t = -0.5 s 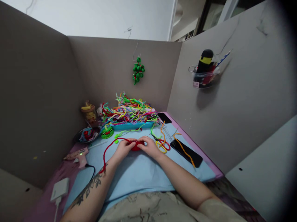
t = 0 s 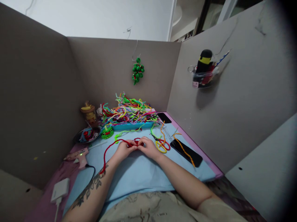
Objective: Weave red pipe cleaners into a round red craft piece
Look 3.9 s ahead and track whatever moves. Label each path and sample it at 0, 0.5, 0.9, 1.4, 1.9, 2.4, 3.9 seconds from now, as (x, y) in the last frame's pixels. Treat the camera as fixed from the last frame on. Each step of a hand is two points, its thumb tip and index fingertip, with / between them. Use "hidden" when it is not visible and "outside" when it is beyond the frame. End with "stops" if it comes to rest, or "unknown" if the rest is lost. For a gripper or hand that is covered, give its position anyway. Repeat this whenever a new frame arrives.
left hand: (137, 148)/(137, 147) (137, 145)/(138, 145) (137, 145)/(138, 145) (137, 148)/(139, 146) (137, 146)/(136, 145) (137, 148)/(137, 148) (132, 140)/(131, 140)
right hand: (138, 146)/(139, 148) (139, 144)/(138, 145) (139, 143)/(138, 144) (140, 142)/(139, 144) (139, 144)/(135, 143) (139, 144)/(137, 146) (143, 139)/(143, 140)

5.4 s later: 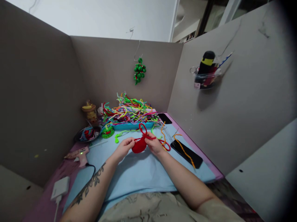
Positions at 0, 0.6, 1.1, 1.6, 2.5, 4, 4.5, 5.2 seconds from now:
round red pipe cleaner craft piece: (139, 146) (138, 145) (138, 147) (138, 147) (142, 146) (140, 146) (140, 144) (136, 139)
left hand: (137, 141)/(136, 145) (135, 139)/(136, 139) (139, 145)/(138, 139) (138, 146)/(138, 141) (139, 146)/(140, 138) (141, 147)/(139, 143) (141, 149)/(140, 148) (139, 144)/(137, 142)
right hand: (144, 139)/(143, 136) (140, 145)/(141, 137) (139, 146)/(140, 139) (139, 147)/(141, 141) (146, 137)/(145, 139) (144, 136)/(144, 138) (147, 136)/(148, 136) (136, 152)/(134, 154)

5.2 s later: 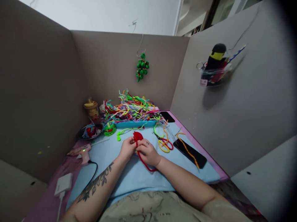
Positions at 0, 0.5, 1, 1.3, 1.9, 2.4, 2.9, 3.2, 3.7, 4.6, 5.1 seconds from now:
round red pipe cleaner craft piece: (138, 138) (138, 137) (135, 137) (135, 136) (127, 129) (122, 129) (130, 134) (134, 138) stops
left hand: (141, 142)/(139, 141) (141, 145)/(141, 139) (135, 136)/(137, 138) (134, 134)/(136, 134) (126, 131)/(128, 130) (121, 129)/(122, 129) (126, 131)/(128, 132) (130, 134)/(132, 134) (129, 134)/(132, 134) (130, 134)/(134, 133) (132, 134)/(135, 134)
right hand: (138, 151)/(136, 152) (142, 149)/(143, 150) (138, 152)/(139, 154) (141, 147)/(141, 148) (150, 133)/(150, 130) (146, 142)/(143, 143) (147, 138)/(146, 136) (147, 140)/(145, 138) (148, 140)/(145, 139) (149, 141)/(144, 140) (146, 140)/(145, 138)

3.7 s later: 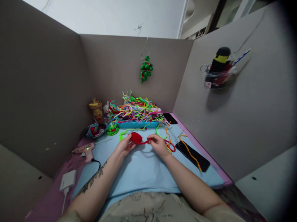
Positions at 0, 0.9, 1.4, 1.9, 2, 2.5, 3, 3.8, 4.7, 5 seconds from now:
left hand: (132, 134)/(134, 135) (133, 134)/(136, 133) (135, 134)/(138, 134) (135, 136)/(138, 135) (135, 136)/(138, 136) (134, 134)/(136, 135) (135, 134)/(137, 135) (134, 134)/(137, 135) (139, 136)/(140, 140) (139, 136)/(140, 139)
right hand: (150, 141)/(147, 139) (151, 141)/(146, 140) (148, 141)/(148, 139) (149, 144)/(143, 145) (148, 145)/(142, 145) (147, 141)/(144, 141) (146, 142)/(144, 142) (145, 143)/(142, 144) (145, 141)/(142, 143) (142, 143)/(139, 143)

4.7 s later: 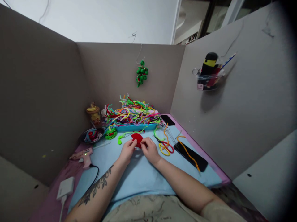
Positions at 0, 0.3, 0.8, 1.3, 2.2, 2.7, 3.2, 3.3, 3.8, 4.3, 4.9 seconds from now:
round red pipe cleaner craft piece: (137, 139) (136, 140) (138, 138) (134, 136) (135, 135) (135, 136) (137, 137) (137, 136) (135, 136) (133, 134) (137, 135)
left hand: (138, 139)/(139, 143) (138, 139)/(139, 142) (139, 141)/(139, 144) (132, 135)/(133, 136) (135, 137)/(135, 140) (134, 137)/(135, 139) (136, 138)/(138, 137) (135, 138)/(137, 137) (135, 138)/(135, 139) (133, 137)/(133, 137) (137, 140)/(138, 140)
right hand: (143, 144)/(140, 145) (141, 146)/(138, 146) (140, 148)/(138, 148) (140, 144)/(141, 141) (143, 142)/(145, 142) (143, 142)/(146, 141) (143, 143)/(144, 143) (144, 141)/(145, 142) (136, 154)/(134, 155) (142, 140)/(144, 141) (142, 142)/(144, 140)

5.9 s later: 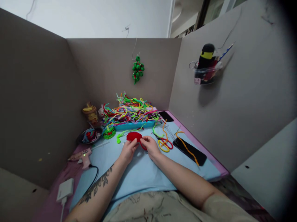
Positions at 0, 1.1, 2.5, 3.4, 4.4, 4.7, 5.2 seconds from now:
round red pipe cleaner craft piece: (134, 138) (135, 137) (130, 135) (140, 132) (136, 143) stops
left hand: (136, 138)/(139, 136) (135, 138)/(136, 137) (129, 135)/(130, 134) (136, 137)/(135, 133) (139, 141)/(138, 134) (136, 138)/(136, 133) (137, 138)/(135, 133)
right hand: (140, 139)/(142, 139) (140, 140)/(142, 139) (149, 139)/(148, 141) (141, 138)/(140, 137) (139, 144)/(139, 144) (139, 143)/(142, 139) (139, 144)/(139, 140)

